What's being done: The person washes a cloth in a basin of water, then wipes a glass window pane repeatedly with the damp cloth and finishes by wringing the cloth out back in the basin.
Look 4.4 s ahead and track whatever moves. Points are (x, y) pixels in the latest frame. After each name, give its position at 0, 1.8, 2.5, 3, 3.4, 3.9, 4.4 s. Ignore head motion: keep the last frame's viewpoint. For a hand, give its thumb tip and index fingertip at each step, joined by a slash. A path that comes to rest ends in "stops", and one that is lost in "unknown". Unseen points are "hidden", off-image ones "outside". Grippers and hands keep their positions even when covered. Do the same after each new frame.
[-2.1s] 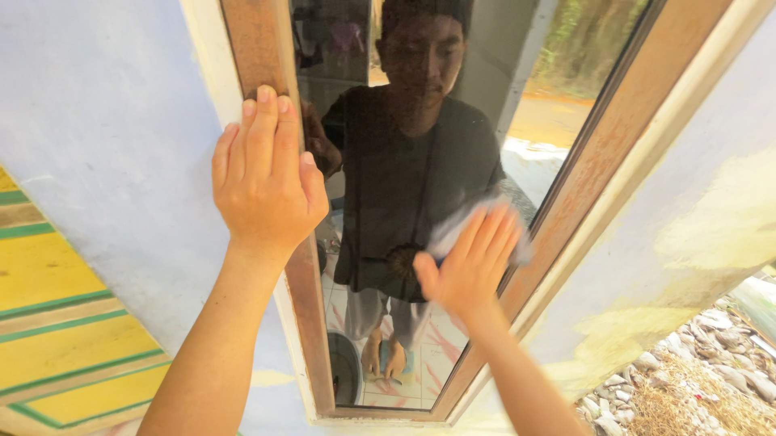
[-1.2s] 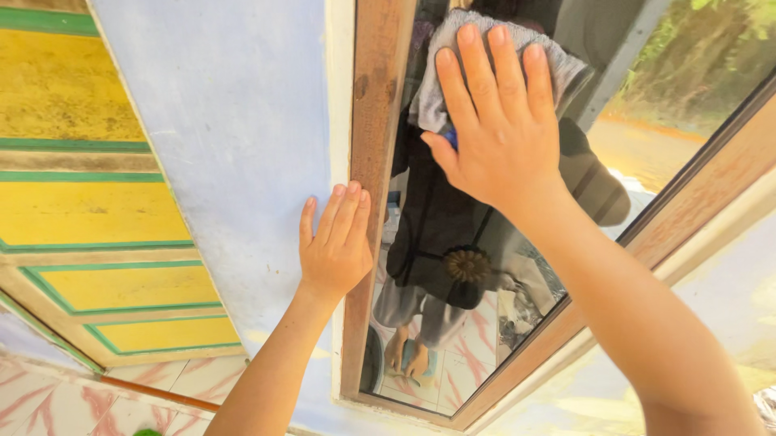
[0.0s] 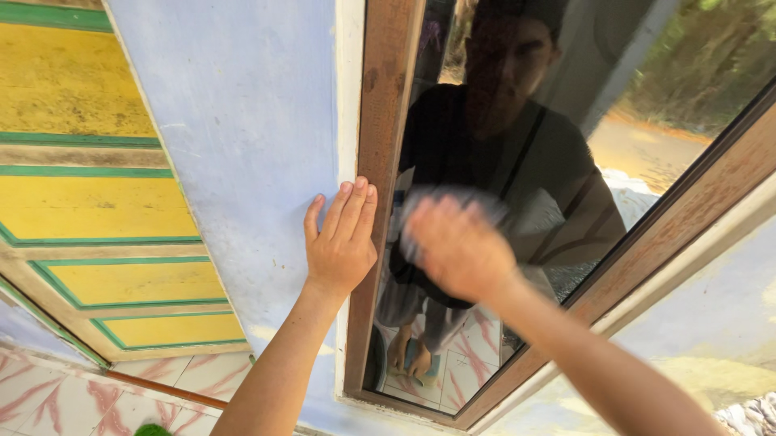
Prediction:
grey cloth: (449, 220) outside (480, 241) (413, 264) (455, 312) (464, 340) (539, 274)
left hand: (353, 213)/(368, 188) (368, 90)/(382, 68) (362, 101)/(381, 62) (361, 182)/(371, 150) (358, 201)/(370, 171) stops
right hand: (444, 249)/(434, 214) outside (483, 261)/(468, 225) (403, 275)/(392, 242) (448, 327)/(440, 301) (435, 340)/(476, 333) (491, 256)/(564, 265)

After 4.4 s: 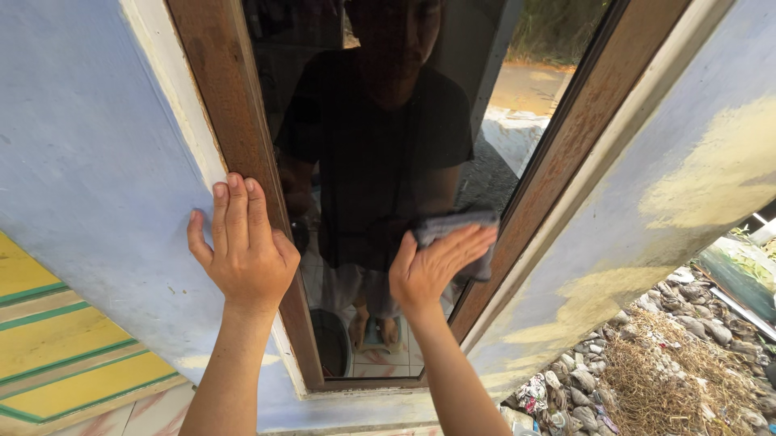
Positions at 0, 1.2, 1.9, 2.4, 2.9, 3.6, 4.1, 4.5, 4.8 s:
grey cloth: (456, 242) (412, 280) (504, 2) (527, 86) outside (361, 284) (346, 261) (366, 330) (431, 237)
left hand: (251, 222)/(249, 181) (252, 238)/(245, 197) (231, 181)/(223, 131) (225, 160)/(215, 113) (218, 167)/(217, 121) (256, 246)/(258, 214) (256, 256)/(263, 227) (260, 263)/(268, 234) (263, 263)/(267, 237)
right hand: (408, 236)/(476, 227) (399, 306)/(396, 274) (413, 19)/outside (462, 95)/(552, 59) outside (369, 300)/(332, 279) (325, 284)/(310, 249) (371, 349)/(346, 338) (395, 256)/(408, 202)

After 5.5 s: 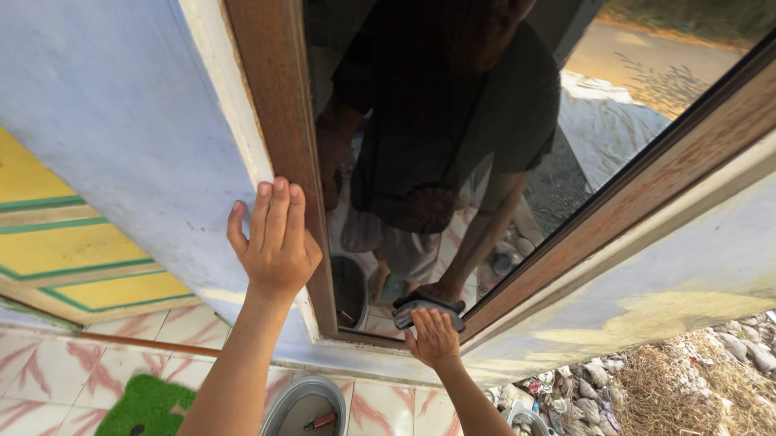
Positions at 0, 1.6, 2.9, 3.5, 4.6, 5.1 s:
grey cloth: (428, 314) (501, 119) (422, 307) (383, 295) (419, 314) (397, 265)
right hand: (407, 329)/(415, 306) (439, 157)/(441, 80) (420, 328)/(403, 310) (368, 314)/(354, 295) (383, 315)/(425, 312) (367, 302)/(373, 260)

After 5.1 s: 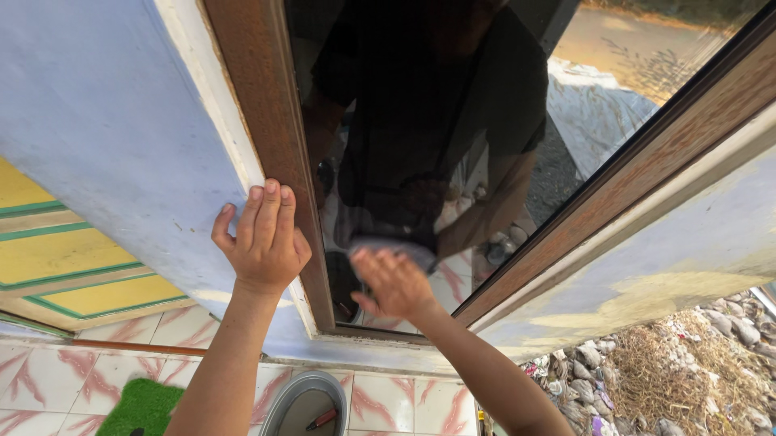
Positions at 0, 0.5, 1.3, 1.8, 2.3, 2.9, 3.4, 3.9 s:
grey cloth: (392, 257) (514, 157) outside outside outside outside outside (381, 245)
left hand: (279, 215)/(286, 186) (282, 221)/(290, 192) (253, 95)/outside (221, 59)/outside (227, 63)/outside (228, 64)/outside (238, 72)/outside (207, 61)/outside
right hand: (362, 295)/(367, 253) (434, 203)/(460, 138) (473, 9)/outside outside (266, 28)/outside outside outside (380, 306)/(344, 238)

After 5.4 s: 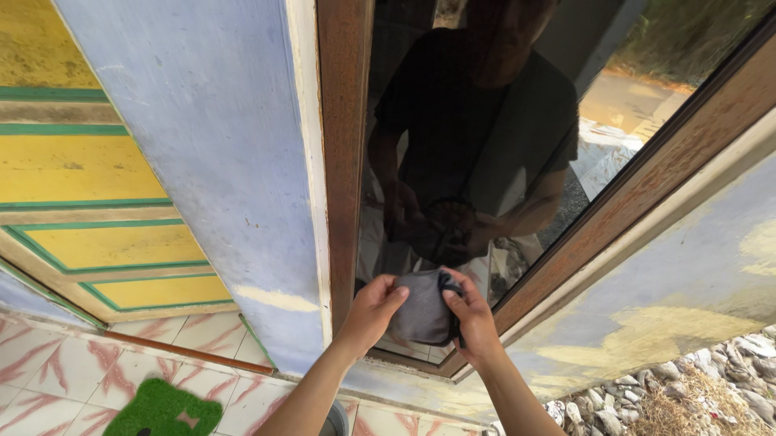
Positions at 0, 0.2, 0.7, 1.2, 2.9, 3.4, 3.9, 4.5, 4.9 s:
grey cloth: (423, 306) (445, 294) (489, 228) hidden outside outside (438, 185) (437, 284) (449, 168)
left hand: (405, 288)/(409, 286) (439, 278)/(439, 265) (446, 189)/(443, 159) (342, 155)/(333, 122) (311, 139)/(315, 102) (307, 143)/(311, 107) (306, 142)/(315, 108) (310, 139)/(318, 106) (317, 153)/(322, 119)
right hand: (449, 292)/(447, 271) (465, 303)/(491, 283) (441, 255)/(466, 209) unknown

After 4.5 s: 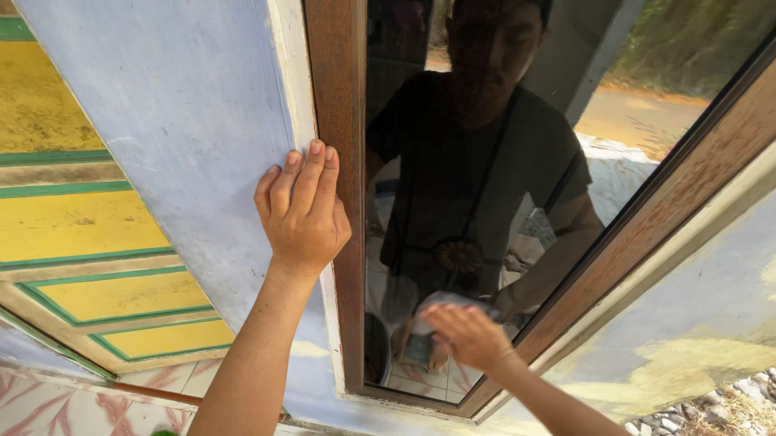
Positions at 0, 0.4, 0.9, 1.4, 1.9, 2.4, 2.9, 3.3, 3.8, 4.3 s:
grey cloth: (453, 314) (460, 199) (456, 332) (402, 269) (398, 338) (500, 275) (474, 330) (451, 227) (540, 151) (528, 235)
left hand: (322, 182)/(330, 150) (329, 193)/(333, 161) (335, 231)/(336, 203) (332, 232)/(338, 203) (334, 233)/(339, 204) (338, 233)/(336, 204) (337, 232)/(336, 203) (337, 235)/(336, 205) (335, 236)/(334, 206) (329, 239)/(328, 210)
right hand: (436, 331)/(425, 301) (414, 235)/(438, 195) (442, 347)/(432, 325) (380, 289)/(373, 263) (396, 359)/(378, 342) (461, 291)/(491, 261) (443, 327)/(481, 313) (416, 253)/(432, 220) (469, 179)/(532, 138) (478, 242)/(528, 194)

